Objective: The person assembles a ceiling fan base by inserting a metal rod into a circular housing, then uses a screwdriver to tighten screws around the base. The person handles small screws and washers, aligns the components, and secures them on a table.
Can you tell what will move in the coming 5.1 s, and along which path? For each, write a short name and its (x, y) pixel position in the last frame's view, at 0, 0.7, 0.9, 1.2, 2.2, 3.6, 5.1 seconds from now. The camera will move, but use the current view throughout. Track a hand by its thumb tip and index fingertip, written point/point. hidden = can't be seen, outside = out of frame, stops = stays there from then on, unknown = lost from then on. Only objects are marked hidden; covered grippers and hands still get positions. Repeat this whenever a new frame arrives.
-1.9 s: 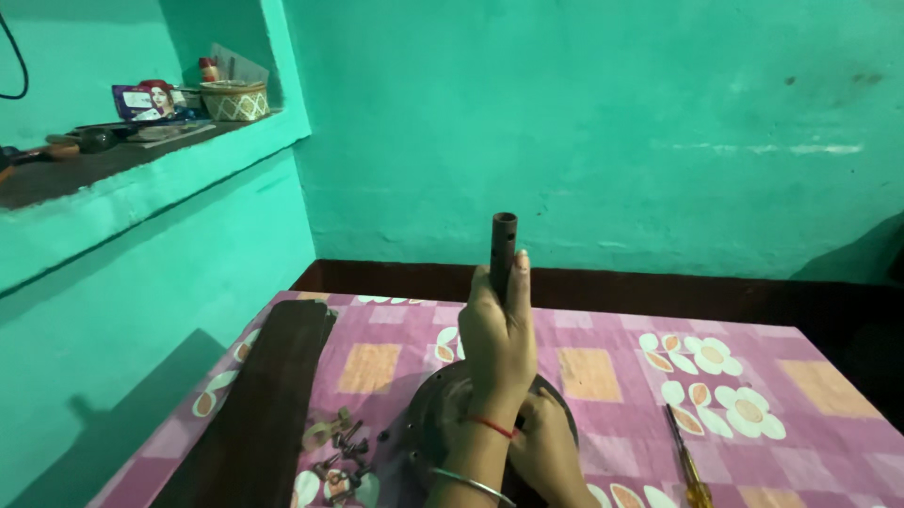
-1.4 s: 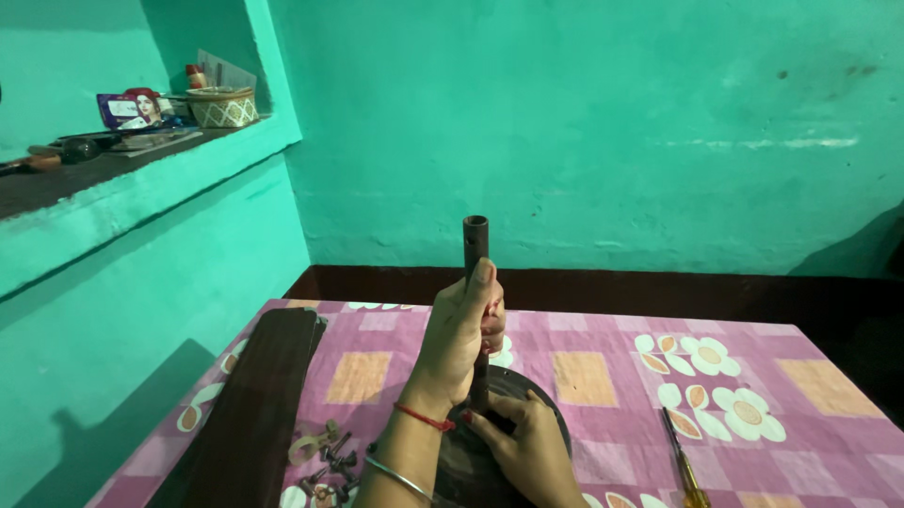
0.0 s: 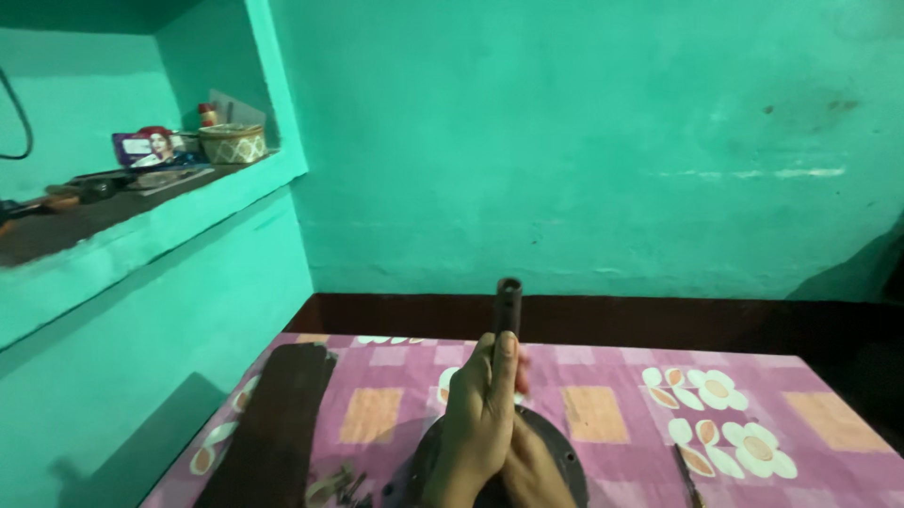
dark fan motor housing with stator and rod: (497, 473) (505, 474) (507, 477) (496, 474) outside (700, 469) (697, 451)
left hand: (505, 342)/(525, 372) (408, 457)/(429, 433) (413, 453)/(432, 430) (416, 452)/(435, 432) (562, 496)/(582, 464) (700, 380)/(672, 387) (461, 465)/(426, 436)
right hand: (490, 426)/(486, 399) (519, 381)/(504, 432) (517, 378)/(504, 426) (514, 374)/(495, 414) (761, 409)/(701, 468) outside/(788, 497) (504, 473)/(516, 419)

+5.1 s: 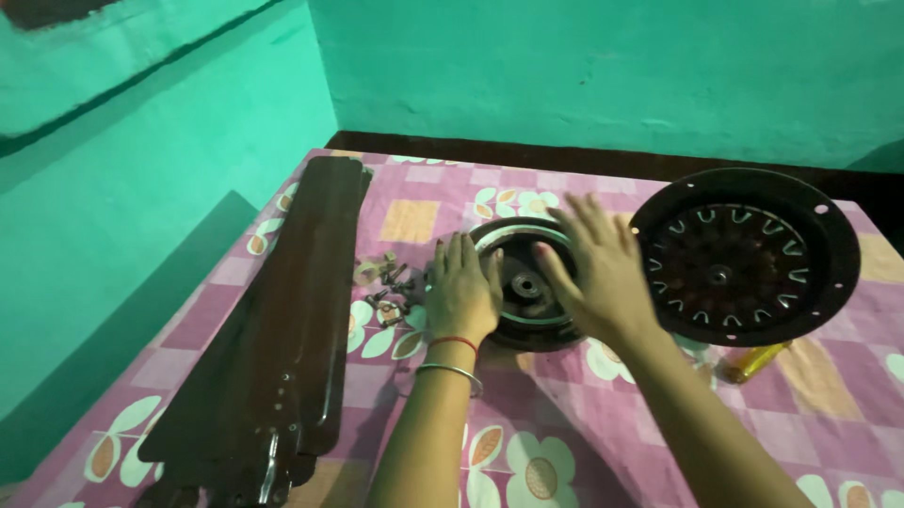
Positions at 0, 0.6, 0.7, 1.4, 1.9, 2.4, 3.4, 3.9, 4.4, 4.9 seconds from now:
crumpled tan plastic scrap: (373, 270) (373, 270) (373, 270) hidden hidden hidden (354, 257) (356, 259) (350, 259) (342, 248)
left hand: (498, 256)/(463, 234) (493, 260)/(461, 235) (488, 256)/(456, 230) (378, 267)/(345, 252) (337, 272)/(298, 248) (315, 278)/(275, 266) (345, 262)/(342, 250) (341, 260)/(339, 249) (338, 263)/(340, 254) (336, 260)/(336, 240)
right hand: (545, 252)/(560, 209) (504, 263)/(530, 220) (505, 264)/(530, 220) (490, 262)/(516, 212) (337, 282)/(369, 233) (361, 291)/(365, 247) (427, 301)/(429, 259) (405, 286)/(389, 273) (395, 276)/(384, 263) (368, 272)/(366, 267)

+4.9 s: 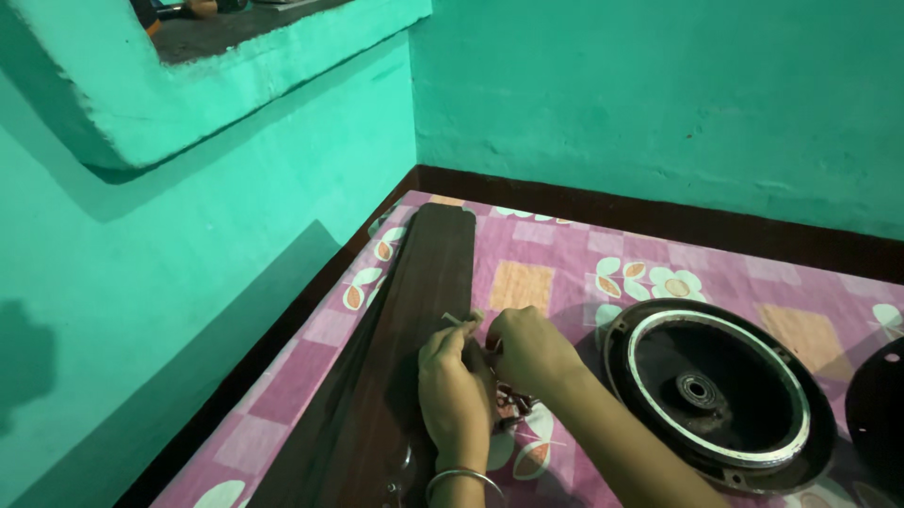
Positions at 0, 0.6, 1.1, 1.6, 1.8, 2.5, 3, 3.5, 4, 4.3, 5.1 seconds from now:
crumpled tan plastic scrap: (466, 322) (471, 319) (466, 315) (466, 316) (468, 315) (466, 315) (464, 318) (457, 314) (455, 311) stops
long dark screw: hidden hidden hidden hidden (508, 355) (539, 332) hidden hidden hidden hidden (552, 335)
small dark bolt: hidden hidden hidden hidden hidden hidden hidden hidden hidden (497, 377) (488, 314)
left hand: (472, 346)/(473, 322) (475, 339)/(473, 325) (475, 341)/(472, 324) (474, 343)/(471, 327) (474, 341)/(471, 325) (474, 342)/(470, 325) (473, 342)/(470, 325) (464, 338)/(461, 322) (461, 336)/(458, 320) (463, 337)/(459, 321) (457, 331)/(453, 321)
right hand: (497, 358)/(493, 351) (505, 318)/(514, 308) (549, 350)/(543, 339) (532, 354)/(521, 352) (513, 361)/(506, 358) (544, 347)/(533, 335) (527, 373)/(524, 369) (510, 371)/(500, 369) (514, 382)/(491, 375) (506, 387)/(492, 381) (498, 325)/(492, 313)

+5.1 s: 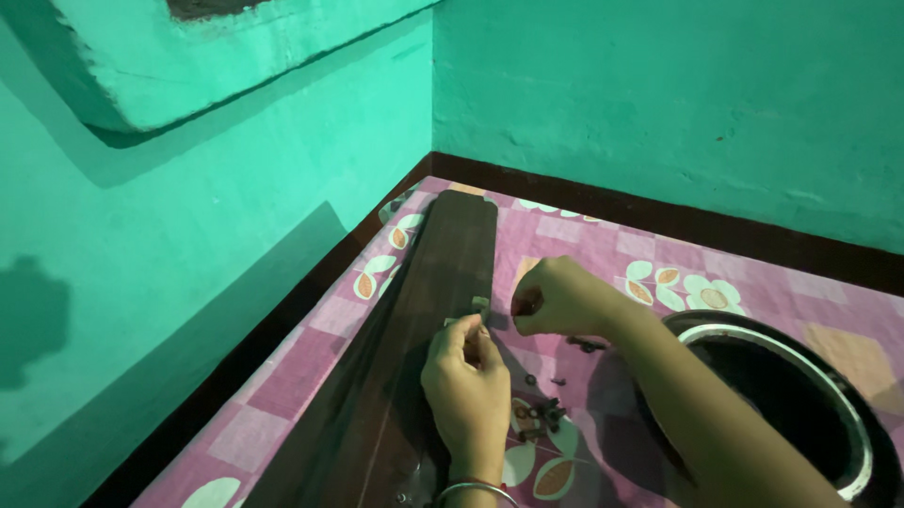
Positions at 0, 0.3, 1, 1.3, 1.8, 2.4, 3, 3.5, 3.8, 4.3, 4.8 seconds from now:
small dark bolt: (517, 316) (505, 332) stops
small dark screw: hidden hidden hidden (547, 416) (549, 338) stops
right hand: (524, 328)/(518, 313) (511, 334)/(506, 324) (568, 424)/(531, 394) (561, 431)/(544, 419) (561, 356)/(544, 335) (561, 397)/(539, 384) (567, 397)/(545, 381) (559, 417)/(538, 397) (552, 391)/(530, 375) (577, 422)/(558, 404) (583, 381)/(562, 363)

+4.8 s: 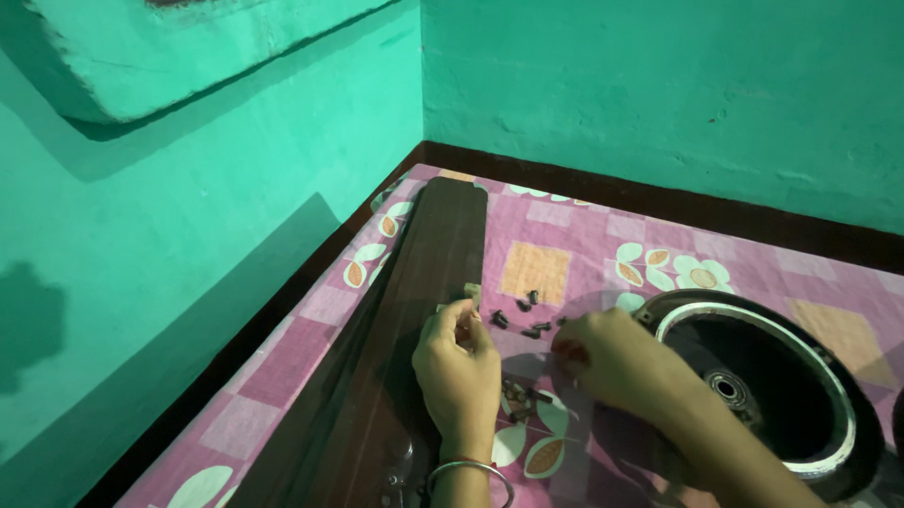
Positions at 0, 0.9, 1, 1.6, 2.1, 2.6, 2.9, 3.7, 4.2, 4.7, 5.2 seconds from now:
dark fan motor housing with stator and rod: (898, 426) (898, 426) (898, 426) (898, 426) (898, 426) (898, 426) (898, 426) outside outside outside outside
crumpled tan plastic scrap: (470, 294) (547, 342) (548, 347) (549, 348) (556, 364) (561, 358) (580, 360) (561, 373) stops
left hand: (473, 318)/(471, 307) (527, 330)/(527, 315) (529, 338)/(531, 321) (533, 343)/(531, 335) (536, 342)/(529, 338) (530, 328)/(518, 323) (560, 338)/(533, 319) outside outside outside outside
right hand: (575, 362)/(554, 345) (569, 388)/(579, 380) (569, 391)/(581, 386) (565, 388)/(560, 380) (670, 410)/(669, 392) outside outside outside outside outside outside

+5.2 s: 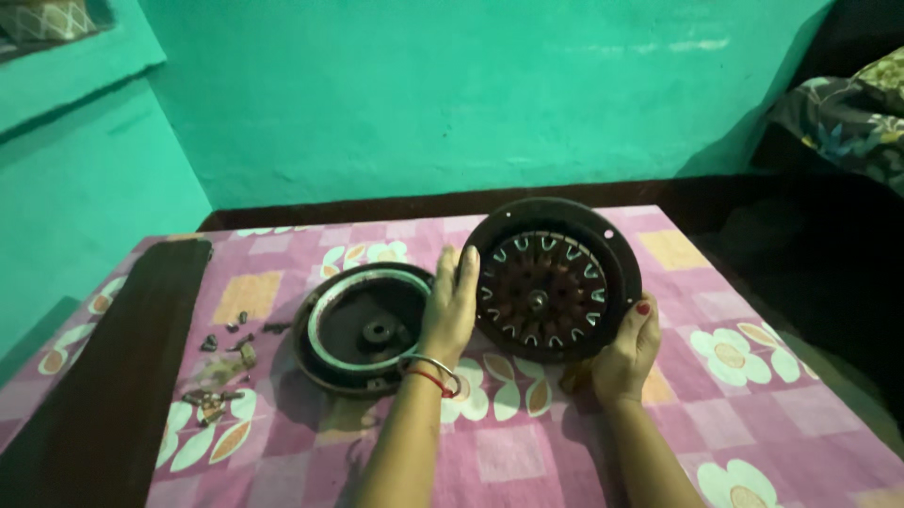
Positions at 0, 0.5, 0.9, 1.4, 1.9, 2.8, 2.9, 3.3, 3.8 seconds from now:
left hand: (471, 249)/(453, 239) (479, 270)/(450, 246) (499, 306)/(449, 256) (491, 302)/(454, 263) (486, 300)/(449, 263) (485, 295)/(463, 257) (476, 295)/(462, 247) (462, 311)/(458, 249) (467, 307)/(465, 251)
right hand: (644, 301)/(614, 289) (642, 285)/(615, 272) (507, 326)/(619, 253) (496, 316)/(572, 234) (494, 341)/(517, 235) (502, 329)/(551, 217) (506, 337)/(533, 219) (540, 322)/(492, 250) (500, 326)/(571, 222)

